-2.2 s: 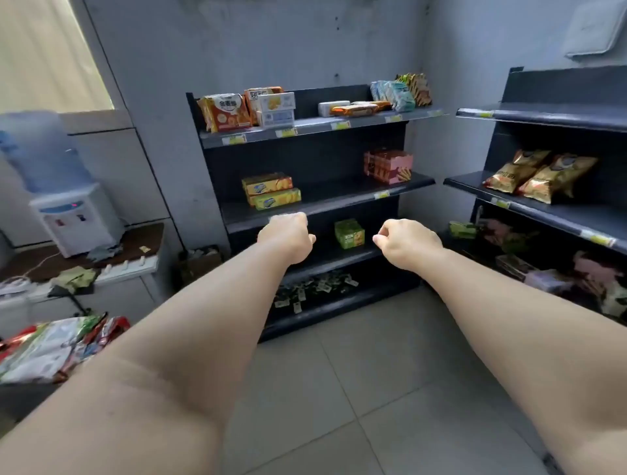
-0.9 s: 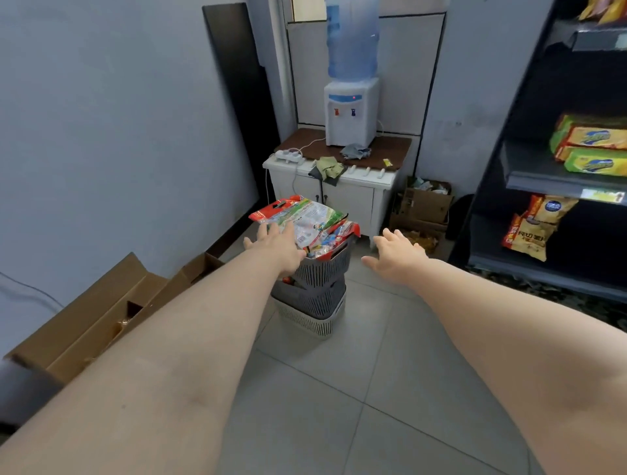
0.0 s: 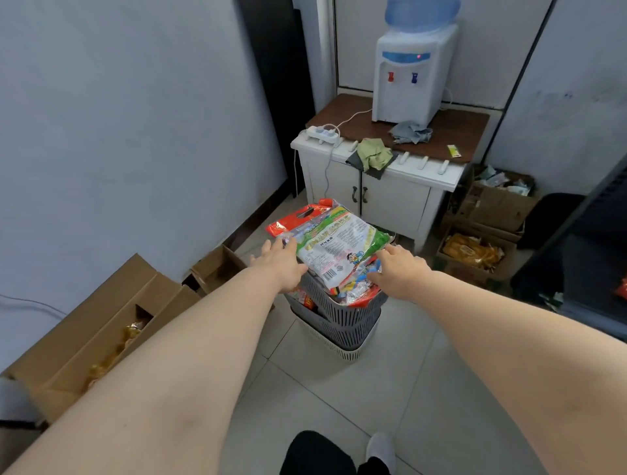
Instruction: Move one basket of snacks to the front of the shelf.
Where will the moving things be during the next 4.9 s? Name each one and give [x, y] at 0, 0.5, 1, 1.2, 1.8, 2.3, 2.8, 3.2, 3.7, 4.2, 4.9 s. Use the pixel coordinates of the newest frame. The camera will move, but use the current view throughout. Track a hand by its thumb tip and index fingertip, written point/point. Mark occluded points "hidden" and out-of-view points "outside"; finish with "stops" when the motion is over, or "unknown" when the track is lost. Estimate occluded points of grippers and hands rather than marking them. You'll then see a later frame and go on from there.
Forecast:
gray slotted plastic basket: [335, 292] [335, 292] [335, 292] [335, 292] [335, 292] [335, 292] [339, 272] [339, 273] [338, 272] [340, 267] [392, 332]
large orange rice cracker bag with handle: [331, 243] [331, 243] [331, 243] [331, 243] [331, 243] [331, 243] [333, 243] [334, 244] [333, 244] [334, 238] [403, 298]
left hand: [307, 263]/[294, 233] [306, 232]/[301, 211] [299, 205]/[302, 194] [310, 214]/[315, 204] [319, 238]/[321, 232] [309, 219]/[303, 209] [316, 214]/[308, 219] [317, 214]/[309, 219] [320, 215]/[314, 216] [324, 207]/[319, 208] [406, 246]/[405, 237]
right hand: [364, 270]/[377, 253] [356, 244]/[371, 237] [339, 230]/[357, 229] [349, 240]/[367, 243] [360, 282]/[385, 281] [356, 274]/[389, 278] [371, 268]/[405, 274] [371, 269]/[405, 279] [371, 270]/[402, 282] [369, 269]/[395, 270] [434, 372]/[504, 420]

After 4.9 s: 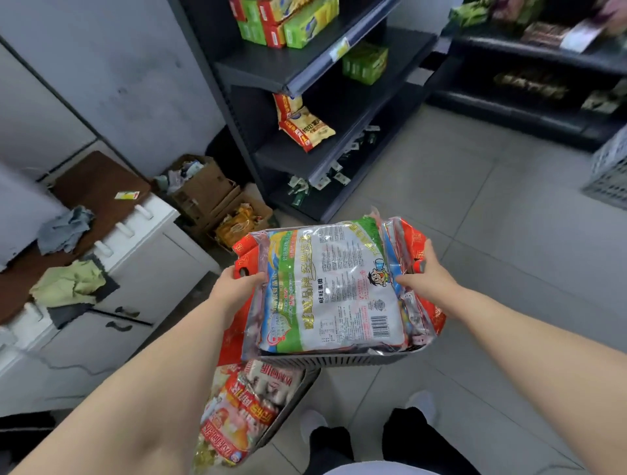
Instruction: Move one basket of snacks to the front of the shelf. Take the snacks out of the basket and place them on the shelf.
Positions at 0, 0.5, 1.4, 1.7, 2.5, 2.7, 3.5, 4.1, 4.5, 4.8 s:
gray slotted plastic basket: [338, 311] [441, 282] [530, 196] [568, 178] outside outside outside outside outside outside
large orange rice cracker bag with handle: [325, 288] [459, 244] [581, 131] outside outside outside outside outside outside outside
left hand: [266, 270]/[248, 270] [419, 213]/[390, 204] [559, 85]/[533, 85] [624, 55]/[584, 61] outside outside outside outside outside outside
right hand: [398, 278]/[430, 238] [553, 245]/[599, 213] outside outside outside outside outside outside outside outside

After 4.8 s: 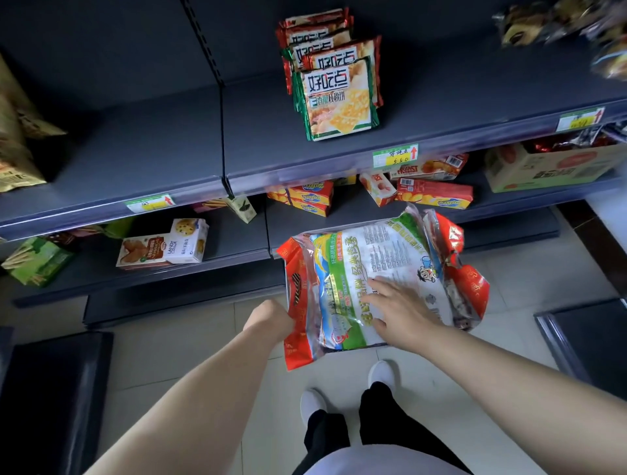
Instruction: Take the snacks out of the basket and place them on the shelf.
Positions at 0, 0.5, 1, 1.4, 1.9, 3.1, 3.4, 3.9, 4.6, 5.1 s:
large orange rice cracker bag with handle: [362, 284] [373, 278] [405, 230] [432, 240] [393, 244] outside outside outside outside outside
left hand: [290, 324]/[287, 326] [302, 308]/[307, 311] [381, 266]/[390, 278] [400, 221]/[406, 238] [364, 295]/[325, 284] outside unknown
right hand: [369, 312]/[356, 289] [353, 359]/[365, 297] [405, 320]/[433, 291] [469, 285]/[487, 278] [511, 290]/[495, 281] outside unknown

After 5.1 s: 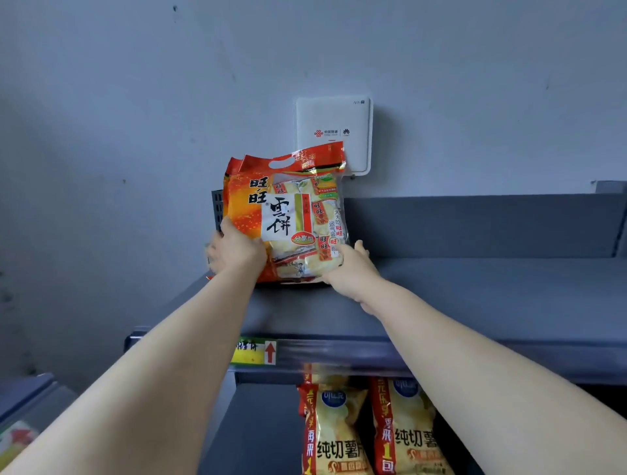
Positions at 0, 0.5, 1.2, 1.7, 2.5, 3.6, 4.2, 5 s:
large orange rice cracker bag with handle: [286, 215] [309, 229] stops
left hand: [256, 238]/[225, 220] [398, 250]/[399, 244] outside outside outside outside outside unknown
right hand: [331, 273]/[336, 237] [463, 293]/[457, 256] outside outside outside outside outside outside

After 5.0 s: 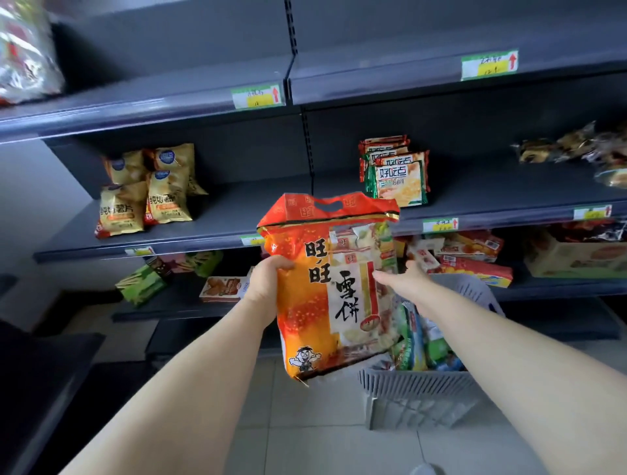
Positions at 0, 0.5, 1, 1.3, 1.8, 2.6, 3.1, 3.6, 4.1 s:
large orange rice cracker bag with handle: [333, 284] [247, 320] [94, 274] [13, 227] outside [6, 69] [4, 64] [4, 64] hidden
left hand: [296, 265]/[301, 261] [152, 285]/[166, 309] outside outside outside outside outside [161, 166]/[171, 149] [309, 248]/[316, 242]
right hand: [371, 270]/[408, 262] [264, 303]/[301, 299] [85, 271]/[125, 258] [18, 247]/[32, 196] outside outside [28, 89]/[23, 69] [199, 192]/[202, 181] [368, 289]/[368, 273]

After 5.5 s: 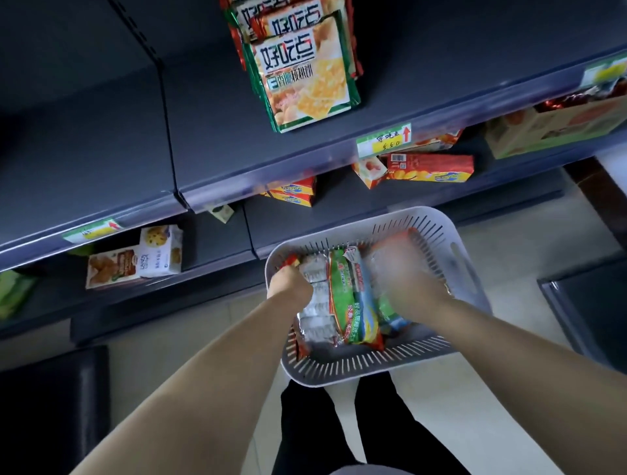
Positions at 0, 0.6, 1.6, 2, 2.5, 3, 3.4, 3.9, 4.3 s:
small red rice cracker bag: [333, 299] [332, 299] [368, 286] [404, 286] [363, 340] [295, 406] [235, 339] [247, 390] outside
left hand: [295, 288]/[294, 286] [290, 276]/[298, 288] [351, 236]/[359, 233] [330, 224]/[331, 227] [299, 280]/[294, 295] [308, 400]/[284, 271] [161, 271]/[174, 282] [93, 361]/[127, 345] outside
right hand: [393, 291]/[381, 289] [391, 297]/[378, 290] [377, 340]/[396, 250] [425, 270]/[431, 263] [407, 310]/[399, 311] [300, 374]/[310, 305] [319, 332]/[414, 273] [284, 436]/[302, 360] outside/[117, 346]

